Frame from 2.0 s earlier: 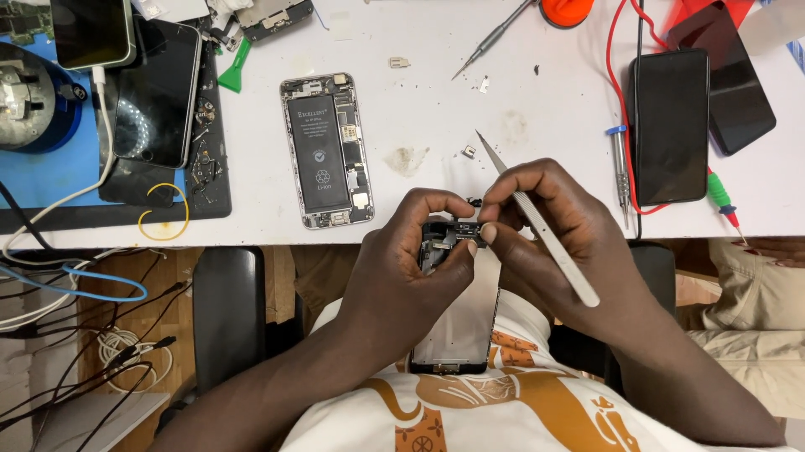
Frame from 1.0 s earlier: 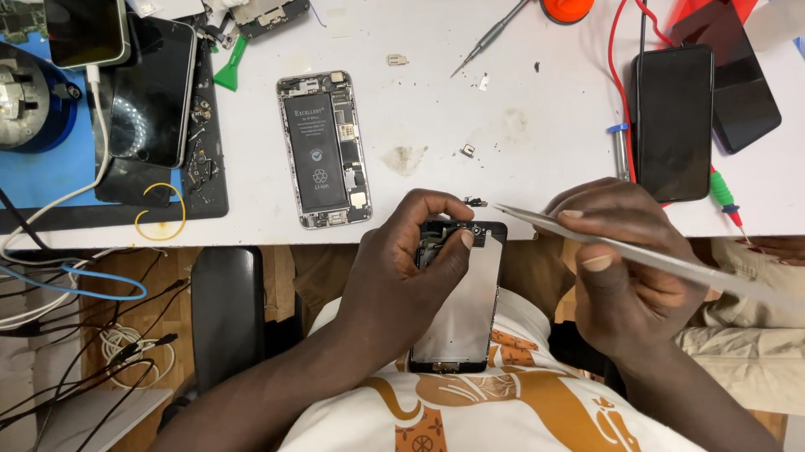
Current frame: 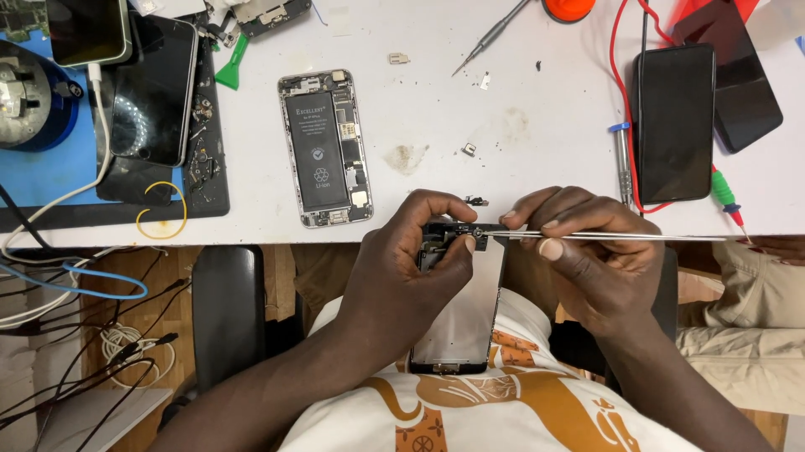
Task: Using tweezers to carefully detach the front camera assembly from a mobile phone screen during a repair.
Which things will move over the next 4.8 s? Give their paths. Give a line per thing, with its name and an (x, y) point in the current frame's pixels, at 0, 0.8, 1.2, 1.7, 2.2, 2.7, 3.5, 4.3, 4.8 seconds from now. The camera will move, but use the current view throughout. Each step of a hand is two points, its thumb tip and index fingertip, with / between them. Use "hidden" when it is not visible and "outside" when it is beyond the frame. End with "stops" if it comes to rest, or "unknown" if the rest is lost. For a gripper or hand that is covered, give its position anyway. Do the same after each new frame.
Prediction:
metal tweezers: (601, 236) (585, 227) (585, 229) (651, 185) (583, 225) (570, 201) (663, 181) (599, 195) (590, 185)
phone screen assembly: (458, 300) (458, 299) (458, 299) (455, 298) (433, 293) (437, 296) (450, 295) (461, 295) (461, 297)
left hand: (467, 247)/(472, 229) (469, 246)/(471, 227) (474, 231)/(472, 233) (470, 229)/(467, 229) (432, 239)/(427, 212) (430, 261)/(436, 216) (437, 226)/(456, 221) (459, 252)/(474, 216) (459, 263)/(461, 232)
right hand: (543, 245)/(547, 236) (542, 239)/(546, 231) (538, 242)/(542, 230) (589, 181)/(597, 166) (531, 218)/(530, 205) (522, 209)/(524, 198) (599, 195)/(607, 183) (539, 220)/(537, 208) (537, 212)/(535, 201)

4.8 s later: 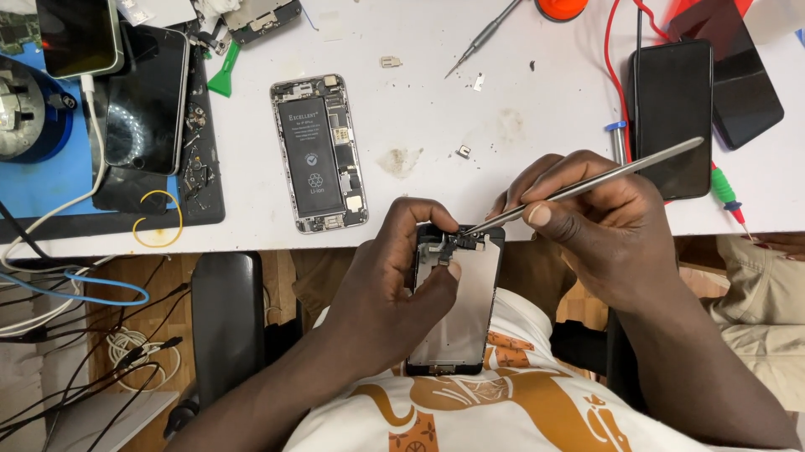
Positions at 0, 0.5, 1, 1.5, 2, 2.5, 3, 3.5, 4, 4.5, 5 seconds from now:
metal tweezers: (582, 187) (564, 169) (552, 163) (554, 164) (550, 163) (544, 164) (544, 163) (565, 166) (583, 194) (583, 205) (574, 200)
left hand: (452, 267)/(454, 236) (454, 262)/(464, 216) (452, 233)/(453, 227) (444, 225)/(458, 224) (435, 229)/(424, 233) (433, 235)/(456, 240) (447, 241)/(469, 215) (444, 240)/(448, 237) stops
right hand: (529, 215)/(527, 204) (531, 186)/(529, 187) (517, 183)/(512, 182) (526, 181)/(522, 185) (518, 179)/(512, 181) (520, 177)/(516, 183) (511, 185)/(509, 183) (534, 180)/(529, 184) (539, 215)/(549, 200) (536, 221)/(549, 210) (529, 211)/(537, 206)

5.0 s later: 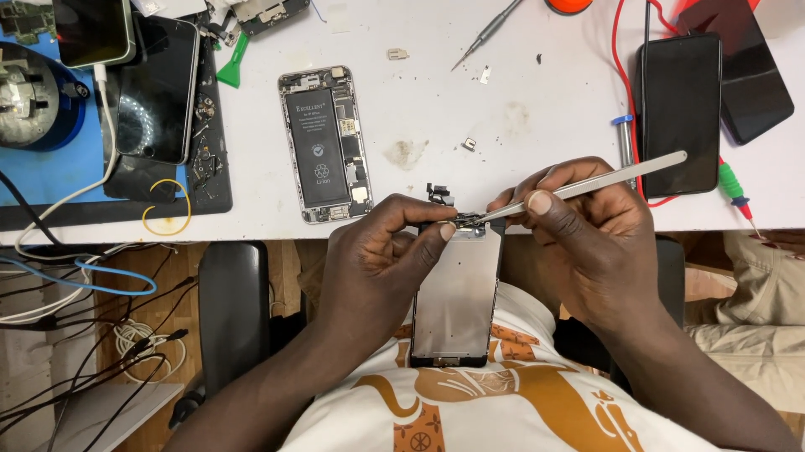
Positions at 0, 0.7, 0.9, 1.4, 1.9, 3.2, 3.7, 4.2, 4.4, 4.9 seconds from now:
metal tweezers: (576, 190) (580, 190) (581, 192) (582, 189) (585, 188) (605, 213) (621, 222) (621, 220) (621, 219) (619, 212)
left hand: (447, 231)/(455, 227) (447, 231)/(447, 207) (449, 233)/(441, 197) (451, 230)/(459, 198) (455, 223)/(471, 229) (447, 228)/(470, 219) (451, 233)/(467, 208) (453, 238)/(475, 224) stops
right hand: (531, 200)/(540, 196) (527, 206)/(541, 198) (527, 207)/(541, 199) (526, 207)/(542, 196) (526, 206)/(543, 195) (550, 223)/(565, 207) (561, 227)/(582, 214) (558, 228)/(581, 212) stops

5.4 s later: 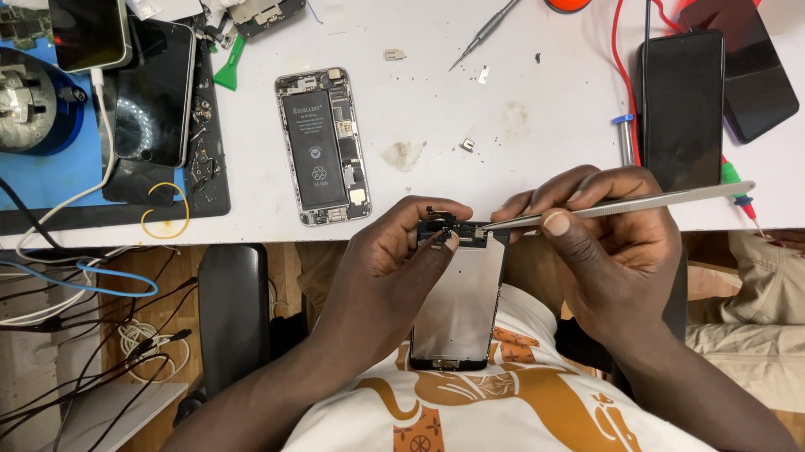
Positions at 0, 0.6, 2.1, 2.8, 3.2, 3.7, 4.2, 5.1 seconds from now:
metal tweezers: (613, 208) (600, 207) (603, 211) (618, 221) (517, 213) (513, 197) (511, 197) (546, 159)
left hand: (452, 239)/(473, 222) (449, 239)/(467, 216) (451, 247)/(455, 229) (446, 242)/(451, 231) (455, 247)/(458, 227) (470, 252)/(461, 205) (457, 240)/(473, 224) (450, 240)/(455, 229)
right hand: (551, 222)/(577, 206) (540, 217)/(567, 207) (536, 223)/(560, 210) (556, 220)/(560, 195) (468, 232)/(481, 213) (470, 219)/(483, 199) (473, 223)/(479, 203) (497, 166)/(506, 153)

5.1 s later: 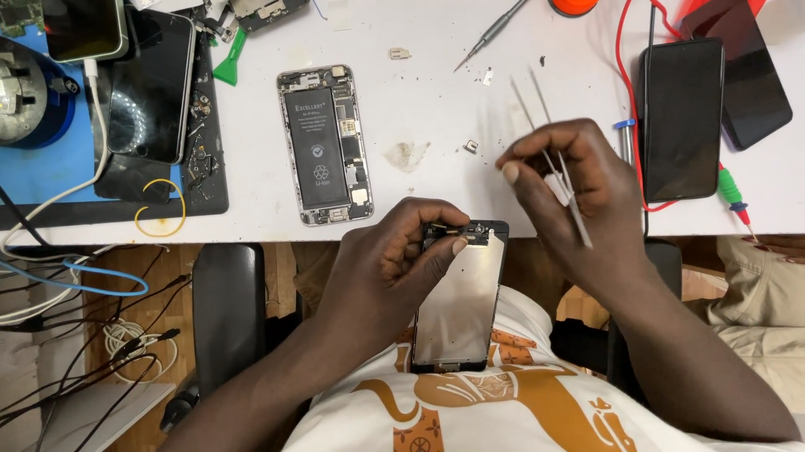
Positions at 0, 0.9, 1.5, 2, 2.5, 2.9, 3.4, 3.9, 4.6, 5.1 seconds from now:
metal tweezers: (557, 163) (567, 206) (528, 233) (539, 227) (534, 191) (639, 221) (614, 224) (612, 233) (666, 210) (537, 201)
small earpiece speaker: (472, 146) (493, 225) (478, 233) (478, 229) (502, 188) stops
right hand: (507, 170)/(517, 157) (504, 239)/(544, 214) (487, 252)/(504, 251) (499, 237)/(517, 228) (528, 194)/(514, 188) (570, 226)/(584, 206) (542, 234)/(553, 223) (530, 238)/(542, 228) (578, 193)/(589, 181) (513, 200)/(518, 200)

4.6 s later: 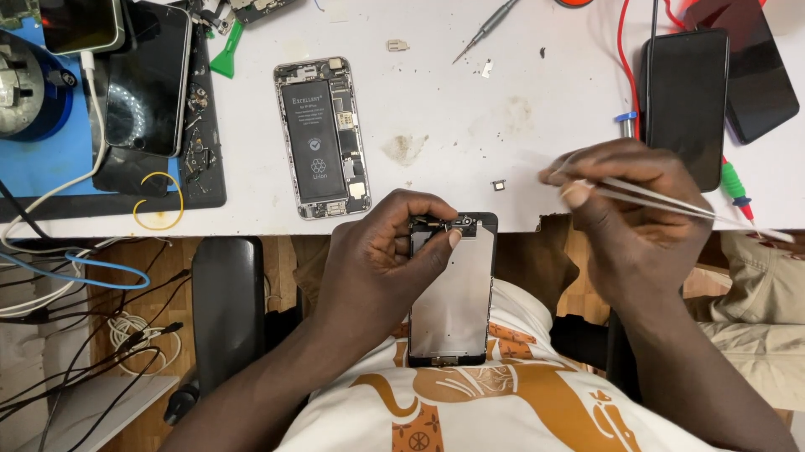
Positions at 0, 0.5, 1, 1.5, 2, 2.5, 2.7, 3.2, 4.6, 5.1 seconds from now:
metal tweezers: (660, 203) (533, 195) (611, 170) (613, 179) (610, 186) (617, 203) (620, 193) (611, 194) (599, 214) (599, 214)
small earpiece speaker: (498, 185) (498, 186) (566, 174) (553, 194) (536, 200) (538, 215) (540, 210) (528, 208) (516, 229) (520, 228)
right hand: (572, 187)/(584, 174) (508, 194)/(513, 194) (575, 175)/(590, 151) (555, 198)/(587, 165) (543, 214)/(577, 168) (540, 227)/(591, 191) (544, 218)/(584, 170) (533, 227)/(583, 175) (523, 240)/(575, 205) (521, 246)/(571, 200)

